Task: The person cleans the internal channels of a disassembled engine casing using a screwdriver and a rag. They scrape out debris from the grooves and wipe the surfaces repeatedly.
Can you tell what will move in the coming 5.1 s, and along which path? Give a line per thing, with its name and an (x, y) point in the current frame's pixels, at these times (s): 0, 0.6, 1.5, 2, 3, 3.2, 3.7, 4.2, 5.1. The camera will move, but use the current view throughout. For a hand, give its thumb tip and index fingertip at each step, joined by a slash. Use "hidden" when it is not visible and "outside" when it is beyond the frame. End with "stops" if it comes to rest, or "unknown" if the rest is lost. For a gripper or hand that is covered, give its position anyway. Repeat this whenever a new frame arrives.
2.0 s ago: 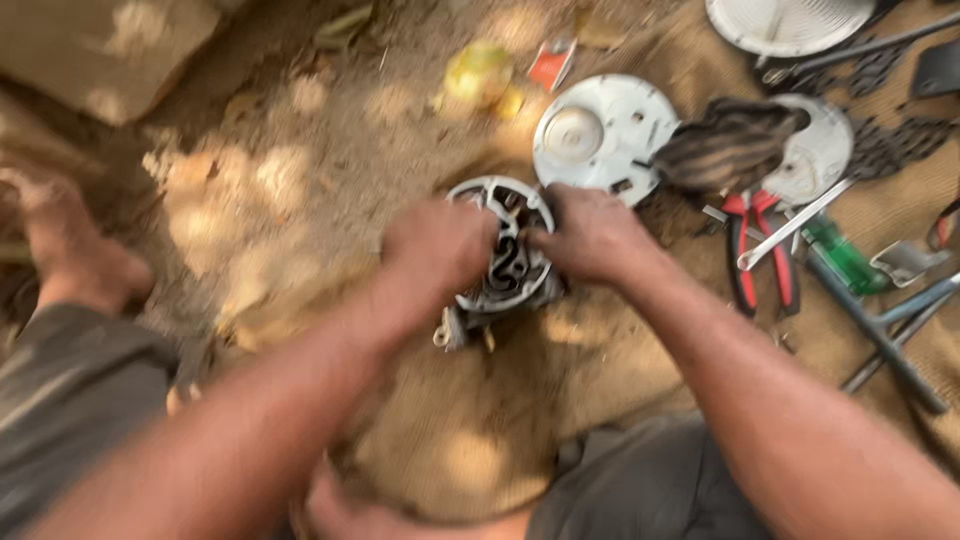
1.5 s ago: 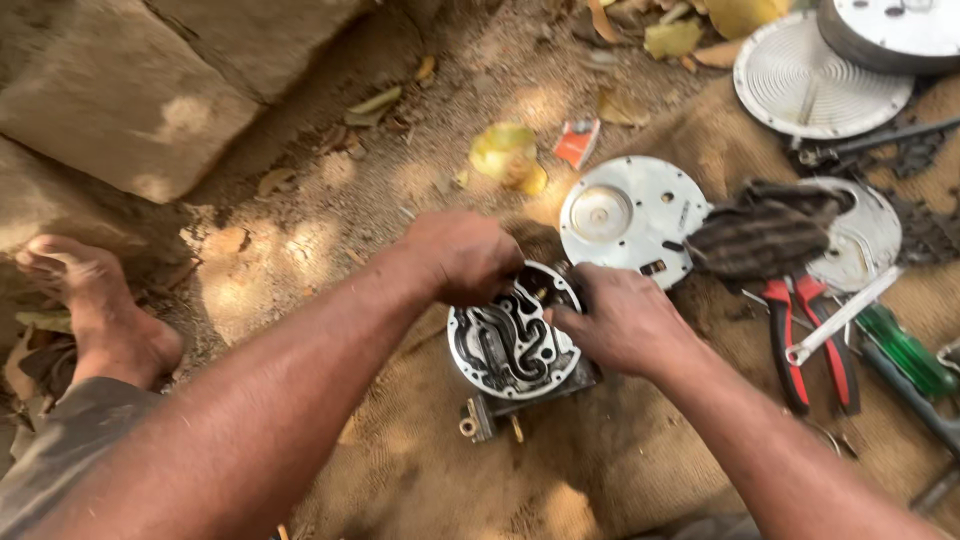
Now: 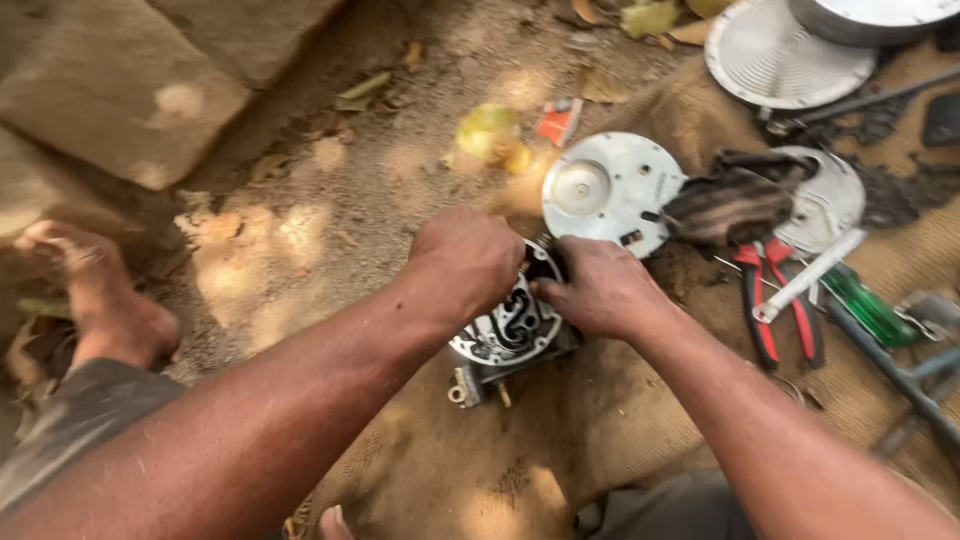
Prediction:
round metal engine casing with winding channels: (504, 307) (496, 305) (494, 322) (501, 311) (498, 305) (480, 294) stops
thin yellow-handled screwdriver: hidden (489, 264) hidden hidden (439, 336) (499, 359) (508, 329) (499, 306) (684, 138)
dark striped rag: (732, 202) (732, 202) (732, 202) (732, 202) (732, 202) (732, 202) (732, 202) (732, 202) (639, 219)
left hand: (492, 270)/(485, 274) (477, 256)/(480, 257) (512, 252)/(499, 271) (501, 267)/(494, 276) (436, 299)/(447, 302) (474, 300)/(477, 306) (488, 286)/(489, 288) (449, 232)/(453, 235) (625, 206)/(623, 193)
right hand: (541, 288)/(559, 264) (527, 290)/(551, 259) (532, 283)/(553, 266) (531, 286)/(553, 261) (521, 258)/(520, 253) (505, 315)/(491, 301) (500, 320)/(492, 286) (494, 321)/(499, 306) (647, 154)/(647, 119)

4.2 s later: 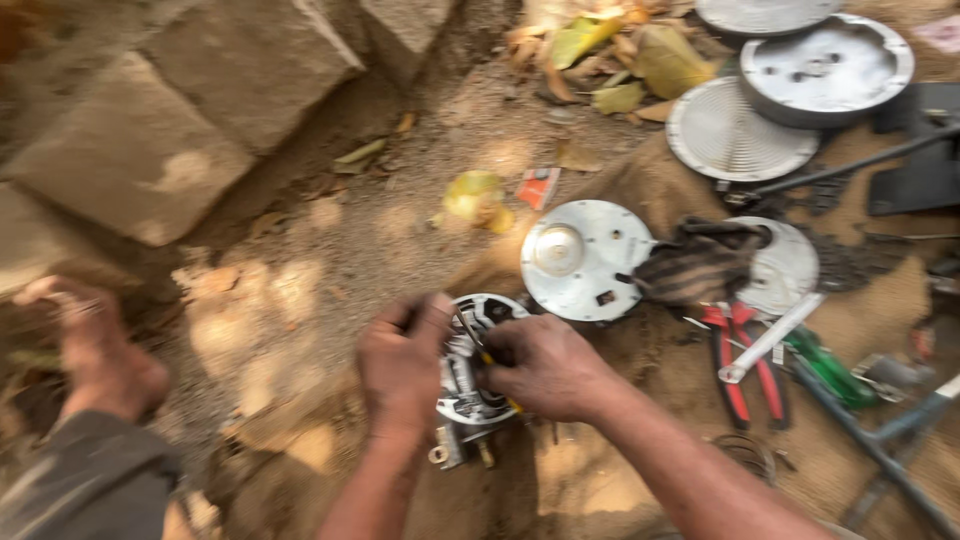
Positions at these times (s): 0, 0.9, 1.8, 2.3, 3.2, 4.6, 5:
thin yellow-handled screwdriver: (492, 364) (658, 217) (556, 295) (512, 329) (558, 293) (515, 331) (514, 333)
dark striped rag: (698, 266) (622, 288) (216, 440) (417, 420) (341, 427) (443, 452) (439, 410)
left hand: (446, 297)/(450, 298) (603, 280)/(602, 267) (128, 403)/(125, 389) (412, 392)/(410, 377) (319, 419)/(324, 412) (472, 333)/(449, 320) (457, 290)/(446, 288)
right hand: (487, 380)/(493, 364) (625, 230)/(624, 200) (510, 390)/(512, 384) (506, 346)/(513, 333) (559, 272)/(533, 261) (488, 337)/(483, 322) (487, 338)/(483, 323)

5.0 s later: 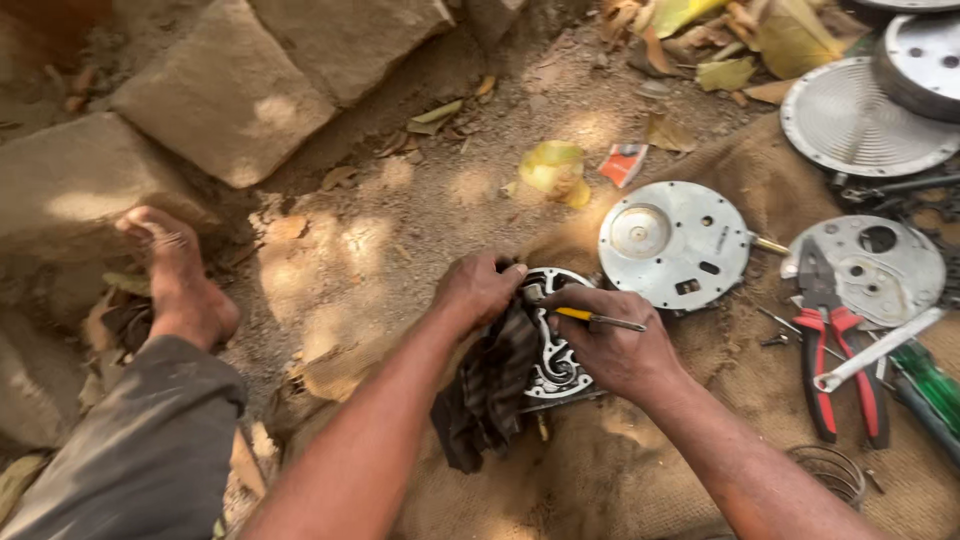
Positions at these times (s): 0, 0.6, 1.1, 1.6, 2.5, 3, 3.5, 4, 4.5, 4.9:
round metal engine casing with winding channels: (552, 339) (555, 346) (540, 373) (481, 317) (509, 353) (514, 328) (518, 318) stops
thin yellow-handled screwdriver: (582, 315) (628, 287) (634, 288) (668, 293) (792, 231) (875, 226) (581, 313) (565, 319) (652, 299) (606, 312)
dark striped rag: (487, 382) (488, 387) (490, 405) (526, 373) (668, 304) (708, 306) (668, 317) (666, 318) (576, 325) (547, 321)
left hand: (521, 264)/(508, 261) (575, 310)/(571, 275) (579, 342)/(546, 316) (440, 307)/(440, 318) (467, 338)/(464, 365) (468, 312)/(476, 324) (489, 318)/(486, 324) (500, 317)/(498, 322) (496, 319)/(492, 320) (491, 319)/(486, 314)
right hand: (553, 317)/(549, 301) (581, 302)/(574, 298) (596, 316)/(584, 309) (602, 286)/(589, 269) (726, 196)/(749, 194) (790, 175)/(816, 179) (552, 307)/(547, 295) (537, 321)/(542, 297) (591, 278)/(572, 278) (576, 308)/(584, 307)

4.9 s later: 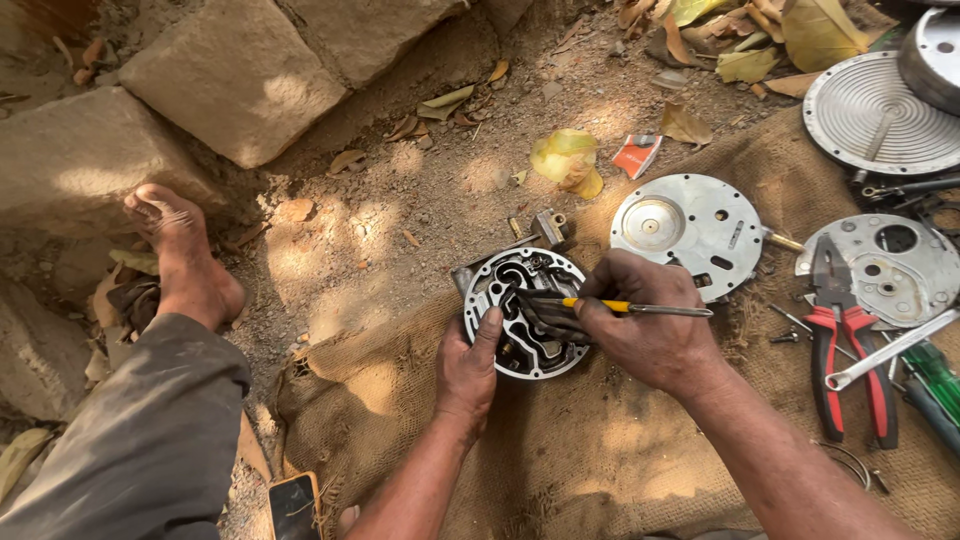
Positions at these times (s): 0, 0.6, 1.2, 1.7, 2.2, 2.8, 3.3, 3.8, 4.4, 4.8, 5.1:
round metal engine casing with winding channels: (528, 312) (527, 310) (528, 308) (536, 295) (517, 295) stops
thin yellow-handled screwdriver: (618, 306) (598, 311) (587, 317) (554, 299) (533, 308) (539, 291) (542, 291) (529, 230) (503, 267) (530, 243) (567, 284)
dark striped rag: (558, 314) (673, 298) (675, 298) (650, 296) (622, 290) (624, 268) (625, 268) (632, 310) (627, 253) (612, 295) (639, 282)
left hand: (499, 310)/(492, 306) (494, 312)/(490, 304) (493, 306)/(491, 309) (548, 330)/(492, 315) (565, 352)/(456, 284) stops
right hand: (587, 301)/(595, 300) (569, 306)/(575, 304) (555, 306)/(566, 306) (527, 297)/(538, 289) (514, 301)/(520, 290) (517, 302)/(516, 291) (525, 302)/(530, 288) (517, 263)/(529, 257) (511, 289)/(513, 281) (504, 266)/(507, 256) (539, 301)/(535, 297)

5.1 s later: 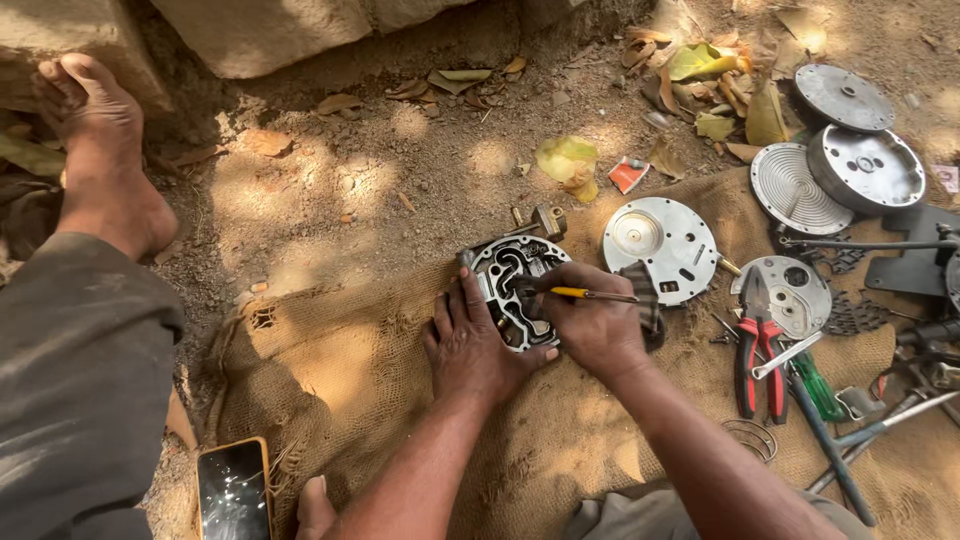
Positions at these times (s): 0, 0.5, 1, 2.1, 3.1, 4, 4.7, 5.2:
round metal engine casing with winding channels: (521, 291) (517, 289) (523, 286) (530, 297) (562, 284) (521, 300) (531, 288) (526, 283)
thin yellow-handled screwdriver: (573, 293) (550, 256) (532, 257) (634, 306) (573, 322) (600, 309) (570, 286) (569, 264)
dark striped rag: (642, 303) (640, 300) (640, 289) (589, 311) (524, 326) (399, 368) (405, 362) (404, 359)
left hand: (555, 359)/(456, 267) (558, 356)/(458, 270) (560, 355)/(459, 269) (559, 366)/(466, 273) (499, 286)/(501, 305) (531, 367)/(462, 320) (541, 354)/(459, 298) (545, 350)/(459, 296)
right hand: (542, 303)/(537, 298) (522, 277)/(522, 273) (517, 280)/(514, 274) (617, 309)/(620, 298) (560, 334)/(546, 317) (577, 306)/(573, 298) (555, 289)/(544, 279) (559, 276)/(551, 262)

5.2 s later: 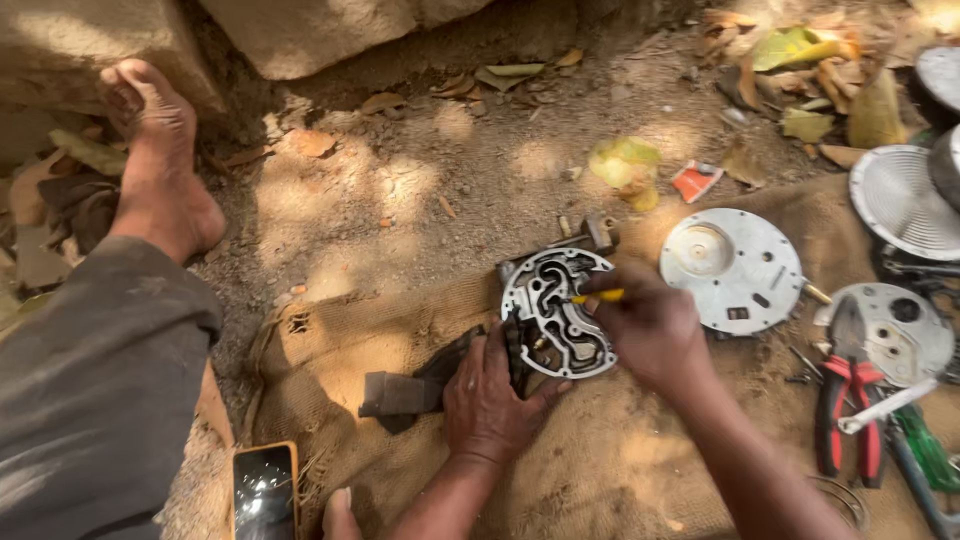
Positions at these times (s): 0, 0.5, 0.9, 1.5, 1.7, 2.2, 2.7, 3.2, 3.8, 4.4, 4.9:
thin yellow-handled screwdriver: (607, 295) (567, 262) (578, 258) hidden hidden hidden (573, 281) (594, 293) (563, 280) (615, 296) (662, 311)
dark striped rag: (425, 384) (424, 387) (410, 390) (414, 383) (407, 391) stops
right hand: (595, 308)/(588, 292) (550, 287)/(554, 288) (551, 272)/(551, 280) (550, 337)/(533, 327) (554, 338)/(525, 330) (544, 322)/(534, 311) (565, 301)/(555, 303) (578, 310)/(560, 312) (571, 294)/(546, 304) (541, 336)/(536, 339) (649, 264)/(640, 256)

